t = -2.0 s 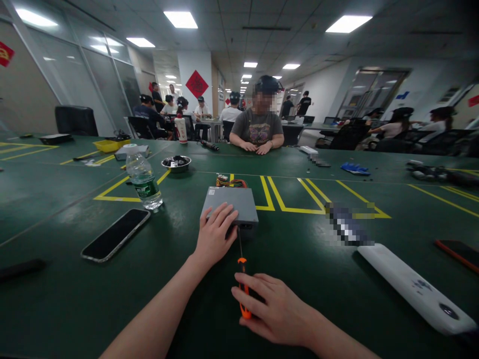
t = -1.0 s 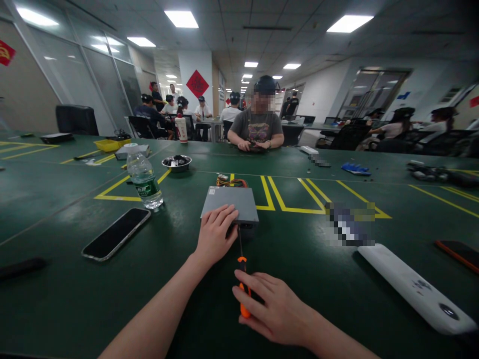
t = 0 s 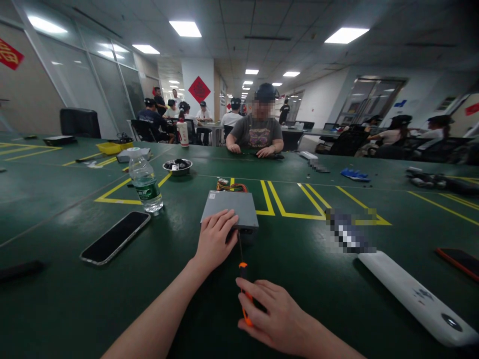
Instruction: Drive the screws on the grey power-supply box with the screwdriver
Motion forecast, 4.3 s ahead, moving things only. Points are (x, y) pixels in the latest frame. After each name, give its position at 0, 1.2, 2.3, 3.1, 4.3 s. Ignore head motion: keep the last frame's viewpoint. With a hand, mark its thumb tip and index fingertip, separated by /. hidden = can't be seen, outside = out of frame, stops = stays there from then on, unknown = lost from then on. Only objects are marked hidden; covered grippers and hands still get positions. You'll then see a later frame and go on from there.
orange and black screwdriver: (245, 284) (241, 284) (246, 277) (244, 281) (267, 283)
right hand: (243, 320)/(238, 302) (241, 325)/(231, 301) (251, 297)/(237, 286) (236, 289)/(238, 272) (263, 293)/(256, 279)

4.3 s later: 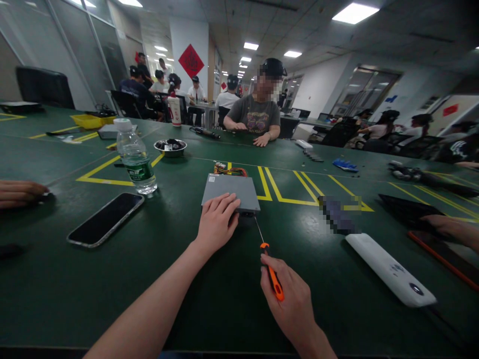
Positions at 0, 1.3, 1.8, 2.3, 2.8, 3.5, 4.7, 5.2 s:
orange and black screwdriver: (270, 262) (265, 263) (269, 263) (266, 264) (265, 265) (267, 265) (252, 264) (252, 263)
right hand: (267, 271)/(260, 259) (263, 258)/(259, 265) (262, 258)/(262, 259) (260, 257)/(262, 262) (260, 256)/(260, 263) (268, 253)/(260, 258) (249, 253)/(247, 259) (246, 254)/(247, 260)

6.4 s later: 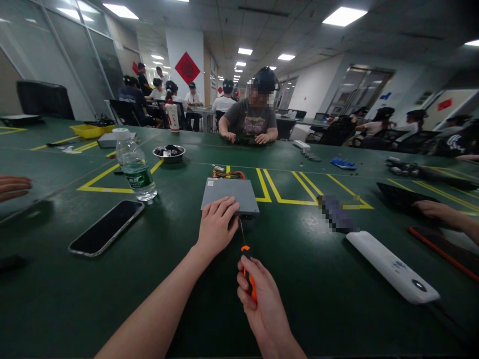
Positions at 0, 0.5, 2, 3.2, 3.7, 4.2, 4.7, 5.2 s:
orange and black screwdriver: (249, 265) (247, 264) (246, 265) (265, 266) stops
right hand: (242, 253)/(245, 259) (242, 253)/(243, 259) (247, 251)/(238, 255) (259, 258)/(261, 259) (264, 254)/(255, 257) stops

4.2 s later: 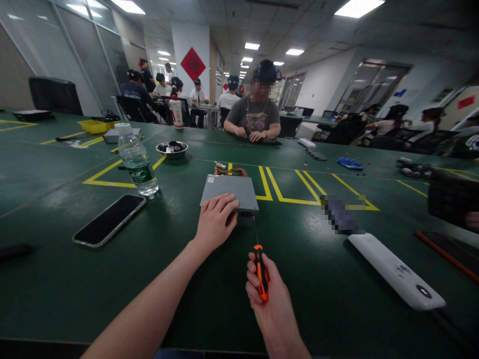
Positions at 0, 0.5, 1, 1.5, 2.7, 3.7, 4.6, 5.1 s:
orange and black screwdriver: (260, 264) (257, 263) (259, 264) (261, 264) (245, 263) stops
right hand: (261, 253)/(250, 254) (258, 251)/(248, 254) (258, 251)/(251, 254) (259, 251)/(255, 255) (245, 247)/(238, 254) (243, 247)/(235, 251) stops

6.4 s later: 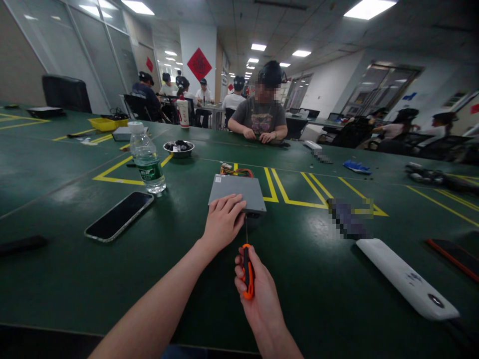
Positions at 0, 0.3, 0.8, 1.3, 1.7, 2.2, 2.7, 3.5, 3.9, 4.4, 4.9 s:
orange and black screwdriver: (248, 263) (249, 264) (269, 270) (269, 266) stops
right hand: (248, 246)/(242, 251) (250, 244)/(240, 251) (267, 251)/(258, 259) (268, 248)/(259, 255) (268, 251)/(261, 255) stops

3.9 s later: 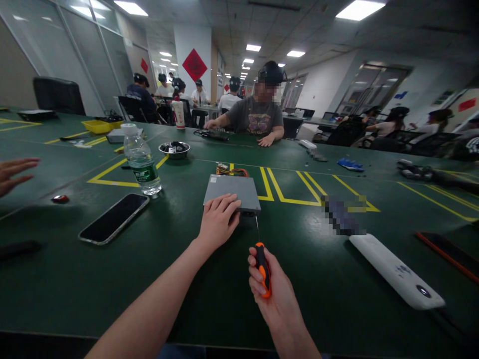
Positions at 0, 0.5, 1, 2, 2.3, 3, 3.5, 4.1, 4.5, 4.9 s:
orange and black screwdriver: (263, 262) (263, 263) (262, 263) (267, 262) (260, 267) (252, 261) (250, 261) (248, 262) stops
right hand: (261, 246)/(254, 250) (263, 248)/(256, 251) (262, 250)/(255, 252) (265, 250)/(260, 250) (258, 251)/(252, 256) (249, 245)/(243, 252) (247, 247)/(244, 253) (246, 245)/(239, 250) stops

